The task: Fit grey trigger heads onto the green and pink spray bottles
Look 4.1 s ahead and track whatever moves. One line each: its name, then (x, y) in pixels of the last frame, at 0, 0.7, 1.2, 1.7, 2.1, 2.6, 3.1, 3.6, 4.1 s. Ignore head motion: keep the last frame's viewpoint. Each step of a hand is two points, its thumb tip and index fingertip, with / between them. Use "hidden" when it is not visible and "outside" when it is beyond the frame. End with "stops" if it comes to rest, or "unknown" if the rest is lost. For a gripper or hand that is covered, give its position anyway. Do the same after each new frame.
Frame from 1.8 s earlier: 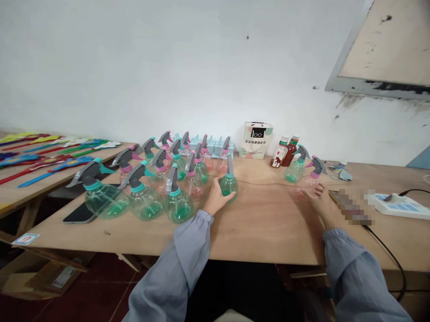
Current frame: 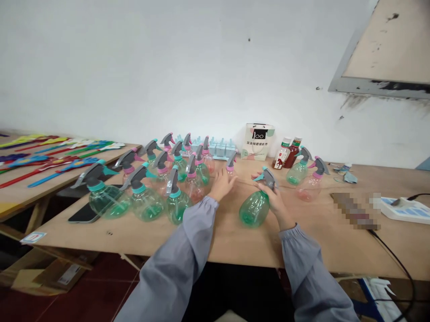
green spray bottle with teal trigger: (256, 204) (248, 203) (248, 205) (247, 205) (247, 203) (263, 202) (331, 209) (328, 204) hidden
pink spray bottle with grey head: (228, 174) (220, 191) stops
left hand: (236, 176)/(229, 169) (227, 194)/(220, 185) stops
right hand: (257, 183)/(256, 173) (252, 177)/(248, 175) (253, 182)/(251, 179) (252, 181)/(249, 176) (255, 181)/(254, 176) (275, 177)/(274, 176) (335, 186)/(340, 189) (332, 182)/(335, 184) unknown

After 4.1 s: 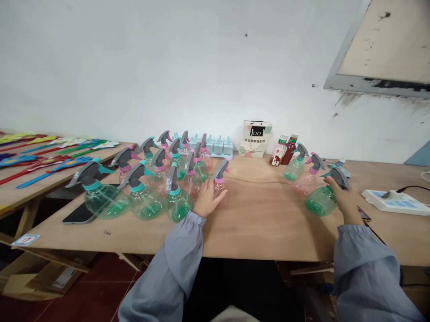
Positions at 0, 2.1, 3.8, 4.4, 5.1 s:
pink spray bottle with grey head: (218, 188) (243, 199) (252, 195) (272, 184) (276, 165)
green spray bottle with teal trigger: (178, 203) (221, 185) stops

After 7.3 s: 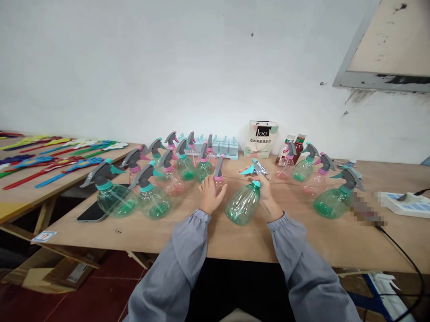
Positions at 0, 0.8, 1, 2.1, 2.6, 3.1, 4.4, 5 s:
green spray bottle with teal trigger: (244, 201) (246, 205) (246, 204) (293, 184) (295, 179) stops
pink spray bottle with grey head: (217, 187) (217, 187) (218, 186) (217, 185) (217, 185) (223, 187) (246, 197) (247, 203)
green spray bottle with pink trigger: (204, 169) (204, 169) (204, 169) (204, 169) (204, 169) (204, 169) (220, 185) (221, 186)
right hand: (252, 176)/(251, 174) (252, 178)/(251, 175) (254, 178)/(252, 176) (296, 163)/(298, 166) (295, 159)/(302, 160) unknown

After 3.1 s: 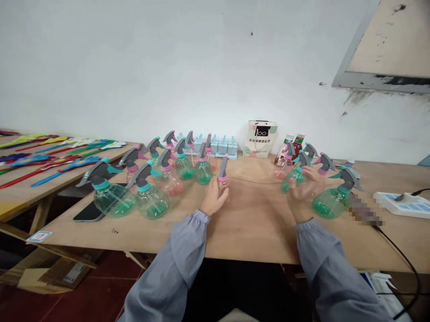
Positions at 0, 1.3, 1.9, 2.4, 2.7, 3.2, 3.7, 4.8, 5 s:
pink spray bottle with grey head: (222, 187) (245, 197) (246, 203) (245, 202) (245, 202) (250, 202) (304, 200) (308, 197) (308, 197)
green spray bottle with pink trigger: (203, 169) (218, 185) (219, 186) (220, 186) (219, 186) (220, 186) (220, 186) (225, 189) (237, 194)
left hand: (227, 189)/(224, 177) (227, 190)/(216, 178) (227, 192)/(218, 178) (227, 192)/(218, 178) (227, 192)/(219, 178) (227, 192)/(219, 179) (228, 192)/(219, 178) (230, 195)/(223, 181) (242, 206)/(230, 188)

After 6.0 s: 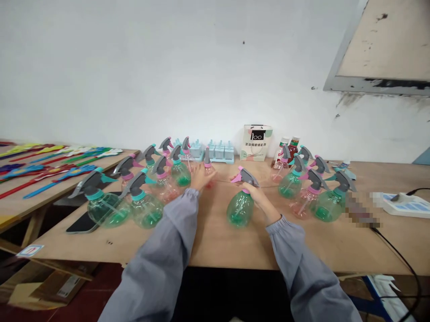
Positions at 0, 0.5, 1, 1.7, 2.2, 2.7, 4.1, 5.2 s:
green spray bottle with pink trigger: (241, 205) (235, 208) (235, 209) (230, 206) (240, 196) (253, 187) (259, 168) (259, 168)
pink spray bottle with grey head: (208, 174) (208, 196) (207, 197) (207, 196) (208, 196) (207, 196) (213, 198) (234, 205)
left hand: (215, 175)/(207, 169) (216, 197)/(207, 184) (216, 196)/(208, 185) (215, 195)/(209, 185) (215, 195)/(208, 186) (214, 195)/(208, 186) (214, 197)/(213, 185) unknown
right hand: (238, 184)/(234, 179) (242, 181)/(239, 178) (238, 181)/(235, 180) (239, 180)/(235, 178) (241, 171)/(241, 173) (250, 173)/(255, 171) (236, 179)/(244, 168) (237, 176)/(234, 177)

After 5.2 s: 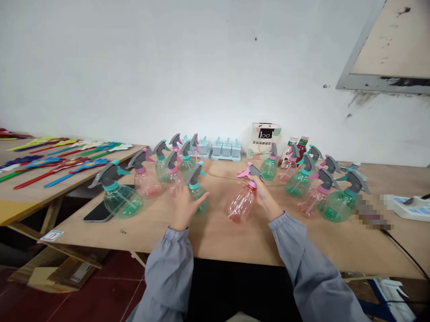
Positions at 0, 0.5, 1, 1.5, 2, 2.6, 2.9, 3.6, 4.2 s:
pink spray bottle with grey head: (243, 201) (243, 204) (243, 204) (239, 204) (242, 205) (270, 192) (271, 190) (278, 181) (279, 179)
green spray bottle with teal trigger: hidden (216, 186) (216, 185) (217, 185) (217, 185) (217, 186) (218, 186) (218, 186) (228, 192)
right hand: (246, 173)/(243, 174) (251, 181)/(249, 178) (251, 182)/(249, 178) (249, 182)/(248, 178) (250, 182)/(250, 177) (269, 167)/(270, 167) (270, 173)/(273, 172) (270, 183)/(286, 173) (256, 189)/(269, 175)

